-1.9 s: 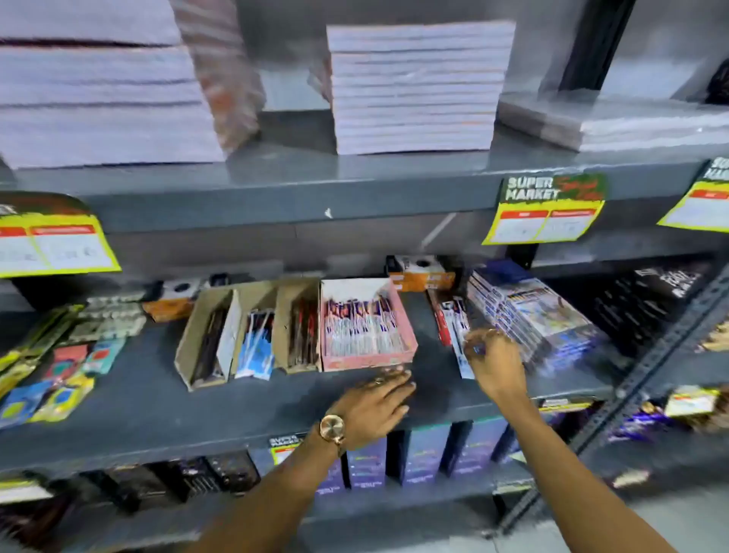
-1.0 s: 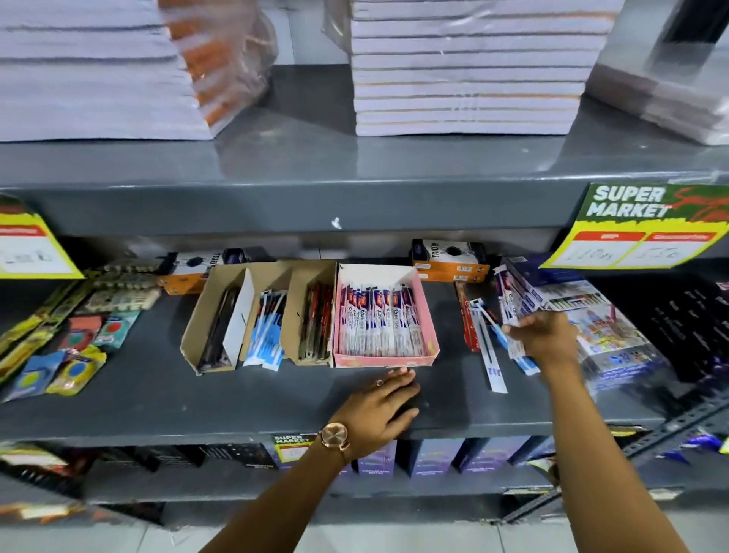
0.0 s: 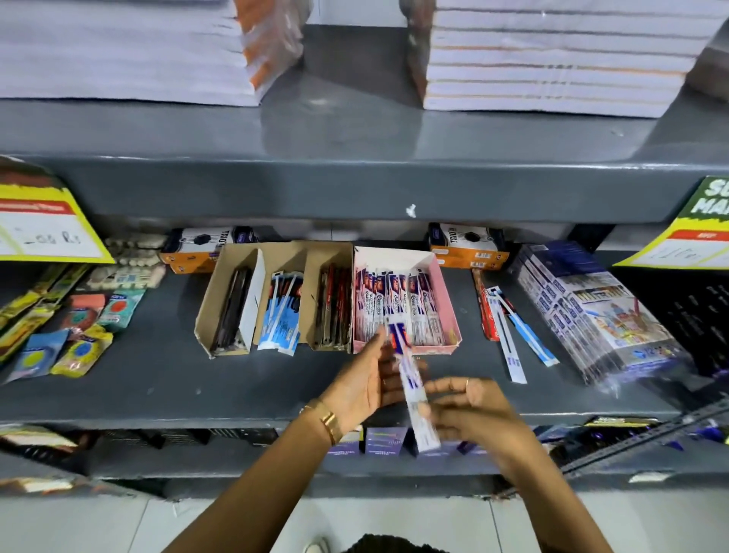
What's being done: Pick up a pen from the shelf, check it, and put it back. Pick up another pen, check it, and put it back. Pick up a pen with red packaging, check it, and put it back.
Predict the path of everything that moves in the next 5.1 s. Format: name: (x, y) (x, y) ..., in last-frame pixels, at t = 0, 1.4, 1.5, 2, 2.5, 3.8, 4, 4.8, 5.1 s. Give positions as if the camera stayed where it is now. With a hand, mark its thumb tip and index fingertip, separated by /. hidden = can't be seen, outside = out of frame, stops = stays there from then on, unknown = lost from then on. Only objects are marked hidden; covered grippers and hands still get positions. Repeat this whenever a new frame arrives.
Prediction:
blue pen packet: (507, 339) (519, 339) (525, 336) (415, 402) (397, 418) (268, 324) (280, 315) hidden hidden
red pen packet: (484, 306) (484, 306) (484, 306) (484, 306) (484, 306) (484, 306) (484, 306) (478, 312) (489, 330)
left hand: (387, 330)/(416, 350) (416, 394)/(420, 370) (414, 389)/(420, 370) (387, 329)/(403, 344) (375, 345)/(388, 353) (251, 397)/(260, 386) (310, 398)/(315, 384) (391, 405)/(386, 375) (392, 402)/(389, 374)
right hand: (422, 419)/(419, 401) (537, 349)/(544, 348) (529, 354)/(532, 352) (421, 428)/(420, 414) (402, 443)/(403, 425) (277, 300)/(279, 290) (322, 296)/(323, 297) (472, 322)/(494, 311) (480, 344)/(487, 334)

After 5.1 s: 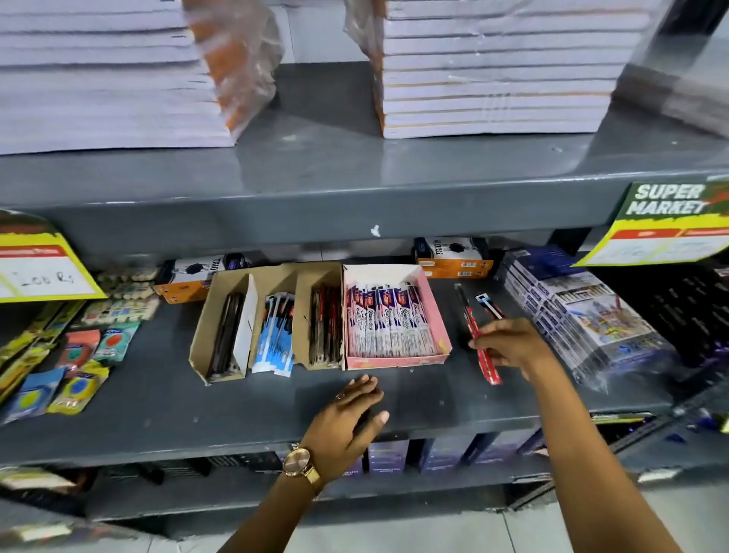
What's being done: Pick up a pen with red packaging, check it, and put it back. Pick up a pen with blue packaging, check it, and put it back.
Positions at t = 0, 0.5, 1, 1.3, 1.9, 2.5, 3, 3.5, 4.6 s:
red pen packet: (477, 336) (435, 403) (387, 379) (388, 408) (358, 442) (330, 347) (316, 311) (324, 321) (324, 321)
blue pen packet: (491, 307) (491, 307) (491, 307) (491, 307) (491, 307) (491, 307) (491, 307) (491, 307) (505, 331)
left hand: (387, 414)/(383, 387) (417, 395)/(420, 397) (388, 399)/(394, 397) (355, 377)/(359, 371) (338, 368)/(348, 371) (281, 413)/(287, 402) (279, 426)/(287, 410) (296, 424)/(307, 411) (386, 398)/(391, 382)
right hand: (470, 351)/(476, 341) (453, 410)/(444, 398) (387, 375)/(394, 359) (383, 401)/(382, 397) (360, 476)/(363, 468) (331, 375)/(338, 344) (313, 321)/(318, 320) (326, 327)/(324, 321) (499, 348)/(510, 339)

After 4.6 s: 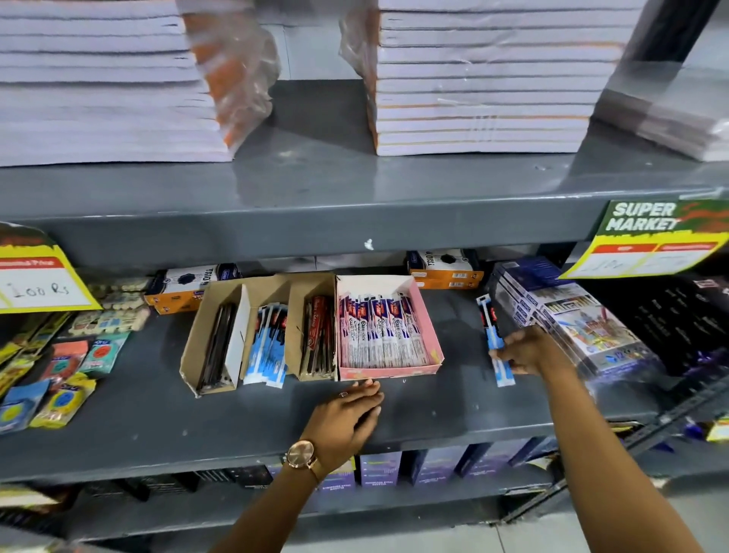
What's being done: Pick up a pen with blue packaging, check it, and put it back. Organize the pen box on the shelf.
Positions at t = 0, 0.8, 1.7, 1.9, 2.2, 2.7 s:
blue pen packet: (496, 341) (371, 438) (256, 348) (258, 344) (274, 341) (274, 341)
left hand: (379, 409)/(383, 393) (342, 362)/(355, 371) (204, 433)/(212, 422) (207, 436)/(213, 420) (237, 432)/(249, 424) (255, 426)/(268, 404)
right hand: (491, 358)/(501, 349) (370, 454)/(375, 446) (254, 337)/(253, 324) (255, 343)/(256, 332) (267, 396)/(272, 392) (296, 394)/(283, 381)

